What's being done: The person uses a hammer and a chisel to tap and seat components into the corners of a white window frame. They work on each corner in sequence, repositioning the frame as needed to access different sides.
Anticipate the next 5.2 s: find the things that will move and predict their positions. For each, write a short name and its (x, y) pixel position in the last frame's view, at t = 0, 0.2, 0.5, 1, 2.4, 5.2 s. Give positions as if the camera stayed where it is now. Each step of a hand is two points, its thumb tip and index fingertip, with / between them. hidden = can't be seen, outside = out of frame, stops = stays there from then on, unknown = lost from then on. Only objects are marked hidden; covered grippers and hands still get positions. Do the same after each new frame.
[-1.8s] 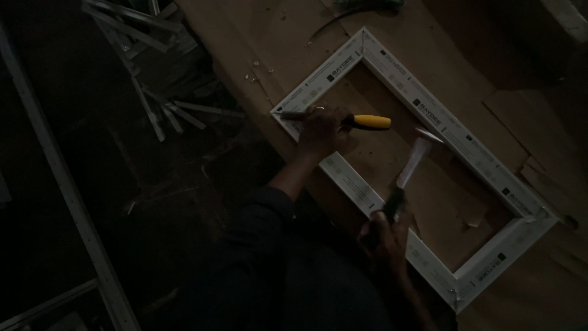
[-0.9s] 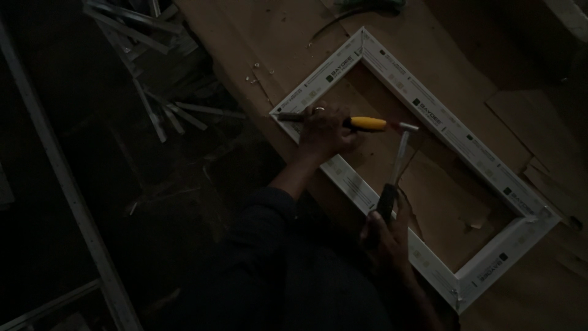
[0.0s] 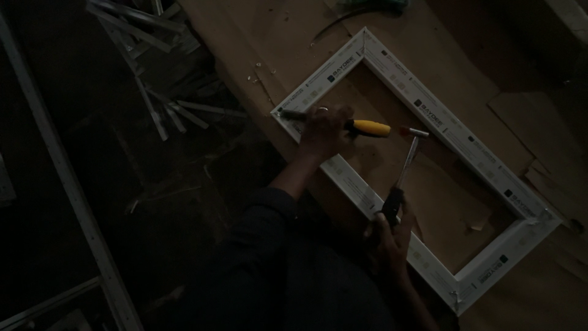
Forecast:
white rectangular window frame: (413, 171) (413, 171) (413, 171) (413, 171) (413, 171) (439, 209)
chisel with yellow and black handle: (338, 123) (338, 119) (338, 118) (336, 118) (333, 117) (287, 193)
small red-tipped hammer: (401, 179) (403, 179) (418, 179) (415, 182) (405, 176) hidden
left hand: (352, 133)/(348, 118) (350, 128)/(350, 116) (355, 127)/(349, 110) (349, 132)/(345, 112) (345, 128)/(340, 112) (292, 197)/(301, 183)
right hand: (380, 216)/(399, 195) (383, 215)/(401, 193) (392, 208)/(405, 195) (387, 210)/(394, 195) (389, 214)/(391, 206) unknown

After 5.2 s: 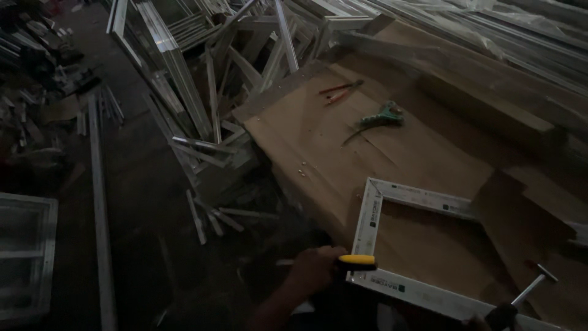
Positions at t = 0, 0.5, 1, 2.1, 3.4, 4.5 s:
white rectangular window frame: (473, 257) (482, 277) (542, 268) (500, 254) (502, 261) (492, 250)
chisel with yellow and black handle: (333, 263) (333, 262) (323, 265) (390, 264) (364, 207) (339, 212)
small red-tipped hammer: hidden (525, 324) (546, 330) (541, 313) (532, 326) (526, 319)
left hand: (339, 266)/(344, 253) (342, 274)/(341, 274) (333, 276)/(327, 270) (399, 278)/(406, 267) (381, 232)/(366, 210) (356, 218)/(344, 214)

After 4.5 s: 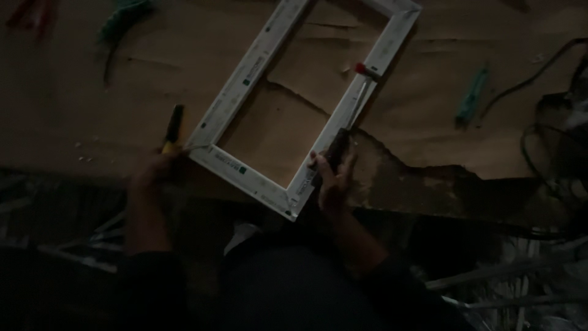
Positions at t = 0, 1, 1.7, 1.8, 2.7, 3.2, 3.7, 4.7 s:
white rectangular window frame: (303, 87) (308, 75) (299, 74) (300, 73) (304, 75) stops
chisel with yellow and black handle: (169, 150) (158, 140) (243, 109) (259, 110) (269, 119) stops
small red-tipped hammer: (347, 127) (341, 111) (344, 106) (346, 113) (347, 114) (344, 113) (349, 113) (350, 114)
left hand: (188, 144)/(179, 147) (188, 130)/(176, 124) (250, 110)/(250, 92) (265, 112)/(269, 95) (273, 120)/(274, 101) (277, 120)/(272, 99) (280, 118)/(270, 108) (279, 119)/(270, 110)
right hand: (321, 159)/(343, 137) (317, 140)/(334, 123) (326, 145)/(348, 124) (328, 149)/(350, 126) (321, 150)/(331, 135) (319, 159)/(320, 144) (323, 165)/(321, 143) (320, 159)/(319, 131)

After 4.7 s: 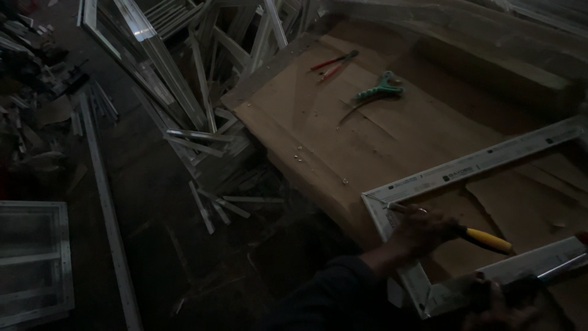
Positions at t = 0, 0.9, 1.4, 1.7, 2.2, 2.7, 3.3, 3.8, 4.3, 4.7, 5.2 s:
small red-tipped hammer: (537, 279) (529, 277) (524, 276) (526, 271) (529, 273) (539, 283) (539, 284) (539, 286) (539, 315) (531, 328) (509, 319)
right hand: (475, 292)/(491, 270) (463, 270)/(482, 257) (464, 270)/(480, 256) (465, 268)/(479, 254) (465, 269)/(478, 256) (482, 298)/(497, 285) (497, 301)/(532, 301) (496, 306)/(523, 302) outside outside outside

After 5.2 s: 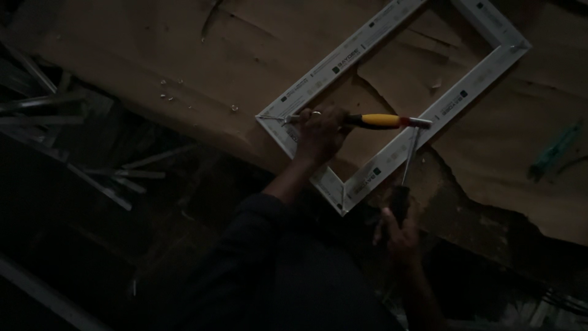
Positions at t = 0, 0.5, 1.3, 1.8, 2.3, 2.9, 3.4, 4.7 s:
chisel with yellow and black handle: (345, 120) (344, 121) (342, 123) (339, 122) (337, 125) (336, 127) (335, 127) (331, 126)
small red-tipped hammer: (404, 180) (411, 183) (412, 186) (398, 188) (393, 189) (402, 189) (392, 191) (407, 188)
left hand: (350, 125)/(346, 115) (349, 127)/(346, 118) (345, 131)/(344, 117) (342, 129)/(342, 118) (338, 132)/(340, 121) (336, 135)/(339, 122) stops
right hand: (390, 209)/(397, 195) (392, 212)/(400, 203) (384, 214)/(393, 205) (379, 216)/(399, 199) (378, 214)/(387, 204) (375, 217)/(395, 200) (373, 216)/(385, 202) (386, 216)/(393, 205)

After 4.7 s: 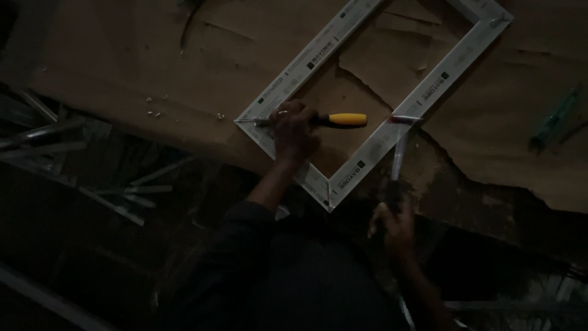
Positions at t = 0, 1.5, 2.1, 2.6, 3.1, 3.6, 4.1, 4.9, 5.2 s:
small red-tipped hammer: (396, 175) (396, 177) (391, 175) (376, 171) (399, 164) (394, 169) (365, 169) (368, 165) (371, 164)
left hand: (313, 127)/(315, 118) (312, 124)/(313, 114) (306, 123)/(310, 111) (307, 119)/(311, 108) (319, 118)/(313, 110) (315, 115)/(310, 106) (314, 119)/(310, 111) (312, 115)/(310, 109) (309, 113)/(309, 107)
right hand: (377, 205)/(385, 193) (368, 203)/(383, 185) (366, 206)/(375, 189) (362, 203)/(369, 185) (373, 195)/(384, 183) (366, 199)/(374, 186) (356, 201)/(366, 179) (357, 195)/(369, 181) (358, 190)/(365, 178)

